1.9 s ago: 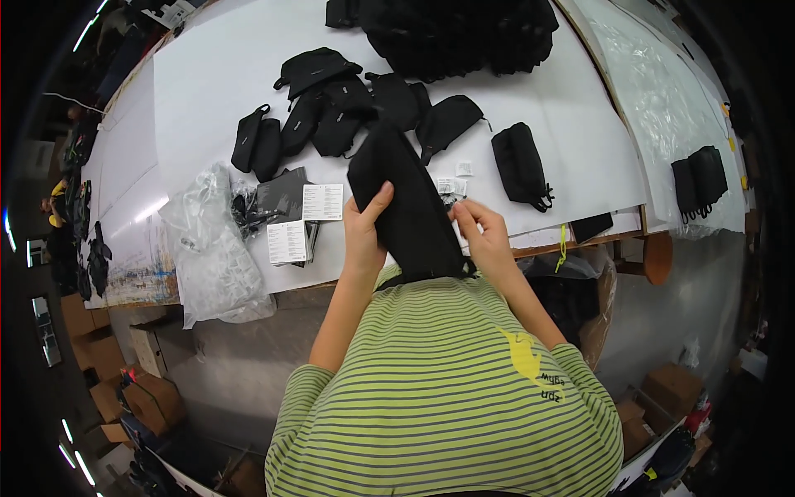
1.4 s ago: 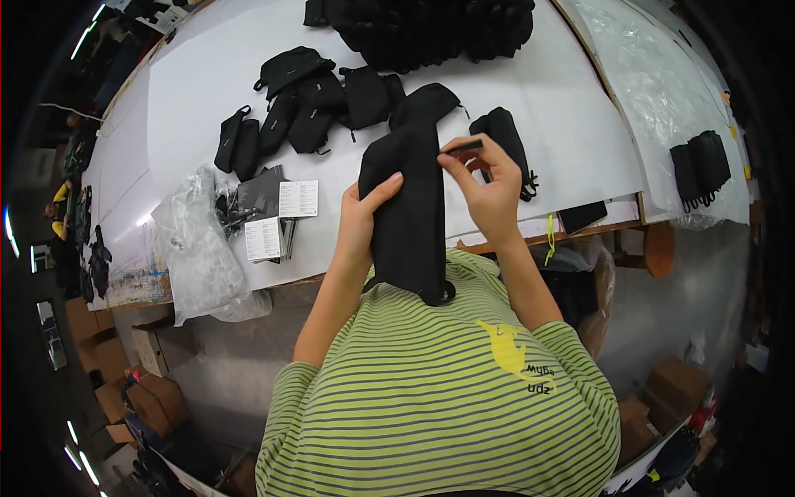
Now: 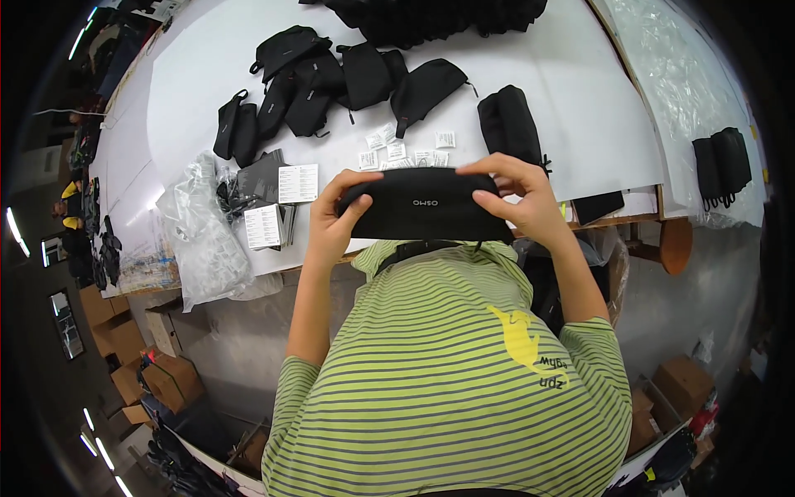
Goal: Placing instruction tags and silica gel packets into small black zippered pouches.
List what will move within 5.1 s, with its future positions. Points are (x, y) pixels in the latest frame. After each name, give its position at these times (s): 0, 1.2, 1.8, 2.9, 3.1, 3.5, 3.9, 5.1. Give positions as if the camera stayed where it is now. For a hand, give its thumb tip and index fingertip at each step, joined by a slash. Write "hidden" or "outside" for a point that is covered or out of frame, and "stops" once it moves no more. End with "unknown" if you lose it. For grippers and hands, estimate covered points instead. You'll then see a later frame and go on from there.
black zippered pouch: (426, 205) (539, 132) stops
black and white instruction tag: (298, 183) (298, 183) (298, 183) (298, 183) (298, 183) (298, 183) (300, 183) (410, 214)
black string fastener: hidden hidden hidden (414, 218) (410, 218) (424, 219) (435, 211) (443, 203)
left hand: (374, 198)/(377, 181) (400, 179)/(396, 177) (369, 144)/(366, 148) (410, 228)/(405, 226) (407, 217)/(402, 215) (299, 181)/(274, 174) (305, 189)/(276, 181) (421, 208)/(409, 207)
right hand: (479, 199)/(467, 175) (515, 171)/(518, 153) (444, 200)/(438, 196) (421, 221)/(414, 213) (414, 223)/(416, 224) (427, 224)/(428, 224) (437, 213)/(437, 215) (440, 207)/(445, 201)

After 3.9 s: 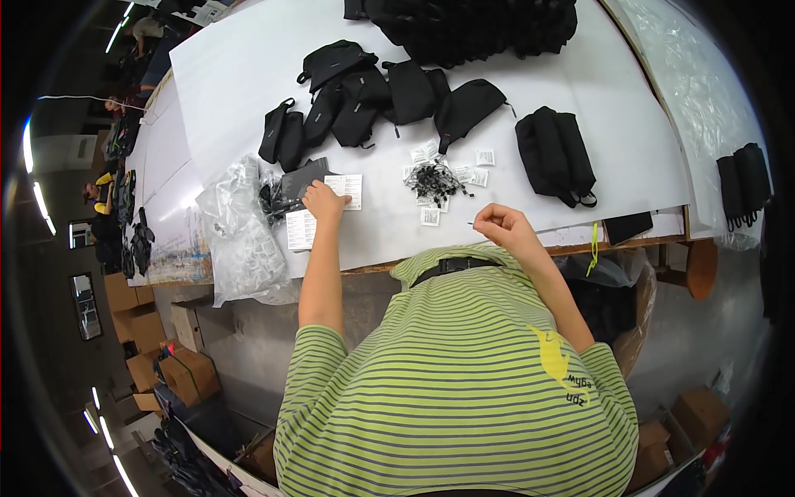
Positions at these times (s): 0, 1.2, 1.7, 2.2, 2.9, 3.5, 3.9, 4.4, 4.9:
black zippered pouch: (467, 109) (467, 109) (467, 109) (467, 109) (467, 109) (471, 121) (472, 172) (467, 180) (467, 180)
black and white instruction tag: (343, 191) (458, 219) (458, 216) (464, 215) (480, 246) (507, 203) (511, 200) (475, 209) (499, 206)
black string fastener: (475, 224) (484, 215) (487, 212) (488, 210) (475, 223) (507, 199) (487, 212) (471, 206) (484, 218)
left hand: (347, 199)/(319, 188) (463, 219)/(452, 217) (466, 223)/(468, 210) (470, 225)/(467, 213) (468, 214)/(467, 217) (467, 165)/(461, 163) (474, 205)/(477, 199) (460, 202)/(457, 200) (472, 220)/(472, 220)
right hand: (476, 226)/(476, 228) (481, 218)/(486, 213) (485, 218)/(491, 212) (486, 211)/(492, 204) (476, 221)/(479, 221) (501, 209)/(500, 210) (489, 217)/(490, 213) (487, 214)/(490, 210) (502, 214)/(505, 211)

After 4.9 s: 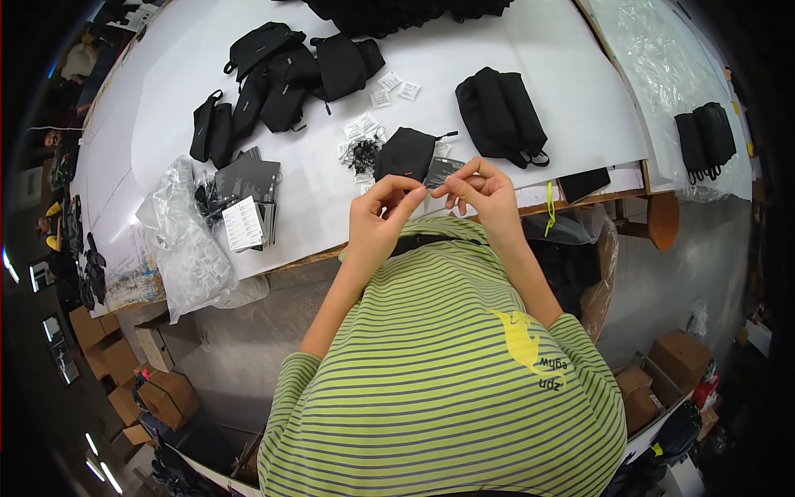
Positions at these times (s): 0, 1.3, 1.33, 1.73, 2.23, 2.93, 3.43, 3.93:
black zippered pouch: (405, 154) (411, 174) (411, 174) (425, 169) (425, 195) (396, 216) (368, 224) (402, 220)
black and white instruction tag: (443, 173) (489, 219) (489, 219) (481, 237) (473, 264) (463, 229) (467, 178) (510, 111)
left hand: (416, 192)/(416, 192) (483, 249)/(475, 244) (479, 244)/(474, 240) (398, 178)/(411, 163) (398, 211)/(412, 199) (391, 232)/(395, 209) (363, 230)/(368, 210) (390, 231)/(377, 221)
right hand: (448, 182)/(452, 178) (434, 162)/(429, 170) (433, 162)/(430, 169) (437, 165)/(443, 165) (440, 172)/(445, 171) (442, 186)/(437, 148) (461, 179)/(472, 178) (526, 108)/(511, 108)

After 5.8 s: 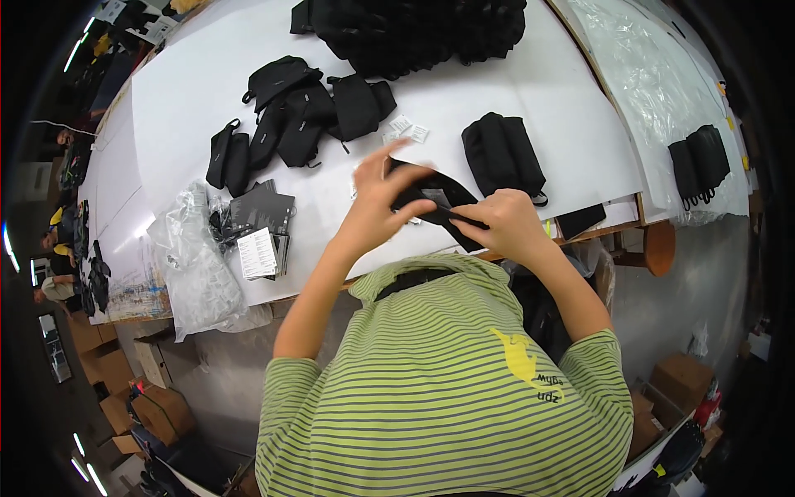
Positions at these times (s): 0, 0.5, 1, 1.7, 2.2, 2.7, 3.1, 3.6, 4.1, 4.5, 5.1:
black zippered pouch: (437, 203) (405, 190) (434, 220) (397, 192) (426, 224) (560, 123) (539, 146) stops
black string fastener: hidden hidden hidden hidden hidden hidden hidden hidden (391, 214) (421, 226) (450, 191)
left hand: (422, 201)/(413, 175) (392, 180)/(392, 169) (438, 207)/(438, 197) (368, 177)/(382, 172) (378, 230)/(367, 200) (384, 231)/(371, 222) (400, 223)/(393, 217) (394, 225)/(384, 221) (394, 215)/(391, 214) (414, 247)/(413, 246) (277, 239)/(232, 240)
right hand: (460, 224)/(461, 214) (468, 185)/(458, 203) (467, 162)/(471, 160) (433, 241)/(414, 216) (467, 221)/(465, 196) (564, 162)/(579, 151) (550, 188)/(559, 162) (507, 187)/(505, 173) (454, 208)/(446, 206) (427, 184)/(419, 195) (457, 182)/(451, 193)

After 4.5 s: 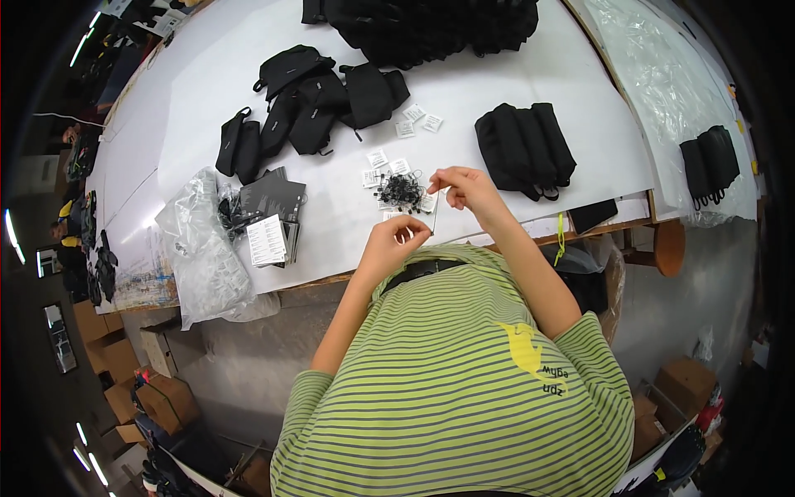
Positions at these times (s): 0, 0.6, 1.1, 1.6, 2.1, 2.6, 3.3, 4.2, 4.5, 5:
black zippered pouch: (369, 96) (369, 96) (369, 96) (369, 96) (369, 96) (369, 96) (369, 96) (360, 198) (357, 209) (360, 202)
black zippered pouch: (396, 87) (396, 87) (396, 87) (396, 87) (396, 87) (396, 87) (397, 164) (399, 187) stops
black and white instruction tag: (267, 240) (266, 235) (345, 212) (398, 218) (404, 240) (425, 183) (450, 220) (403, 229) (392, 242) (393, 225)
black string fastener: (435, 214) (464, 179) (416, 203) (415, 199) (409, 218) (442, 209) (465, 205) (405, 219) (379, 246) (377, 237)
left hand: (426, 235)/(426, 234) (288, 225)/(242, 225) (351, 215)/(344, 200) (404, 222)/(401, 210) (402, 218)/(404, 221) (382, 136)/(373, 139) (374, 147)/(378, 123) (389, 241)/(389, 231) (373, 253)/(369, 253) (356, 244)/(357, 240)
right hand: (441, 172)/(433, 183) (472, 170)/(465, 181) (423, 203)/(425, 205) (420, 206)/(423, 204) (417, 221)/(421, 216) (439, 192)/(440, 199) (470, 211)/(470, 216) (410, 227)/(412, 222) (388, 251)/(386, 245) (403, 225)/(406, 219)

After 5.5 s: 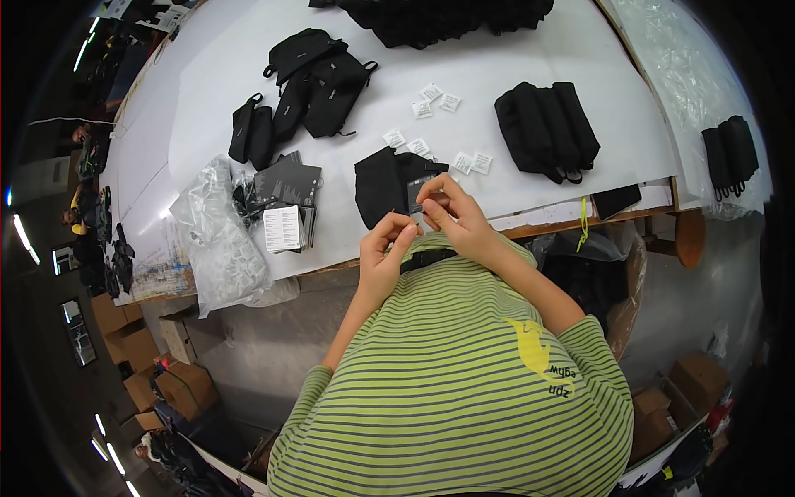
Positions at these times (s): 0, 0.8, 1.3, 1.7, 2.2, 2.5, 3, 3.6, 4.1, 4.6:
black zippered pouch: (380, 188) (388, 190) (389, 190) (392, 197) (424, 242) (416, 239) (407, 243) (420, 232) (434, 252) (387, 231)
black and white instruction tag: (420, 194) (427, 182) (430, 182) (446, 194) (470, 212) (477, 198) (459, 192) (473, 180) (455, 200) (524, 206)
black string fastener: (417, 216) (425, 220) (424, 220) (424, 215) (479, 211) (491, 192) (498, 191) (512, 184) hidden hidden
left hand: (411, 228)/(414, 230) (419, 227)/(423, 232) (421, 227)/(423, 231) (420, 212)/(421, 204) (425, 245)/(445, 216) (412, 240)/(411, 217) (401, 252)/(393, 236) (402, 243)/(393, 231) (419, 275)/(412, 260) (378, 245)/(366, 238)
right hand: (424, 208)/(422, 203) (426, 217)/(424, 206) (428, 218)/(426, 208) (430, 216)/(428, 206) (486, 185)/(484, 169) (502, 166)/(501, 153) (514, 161)/(512, 148) (531, 159)/(528, 147) (484, 196)/(463, 170) (511, 233)/(501, 187)

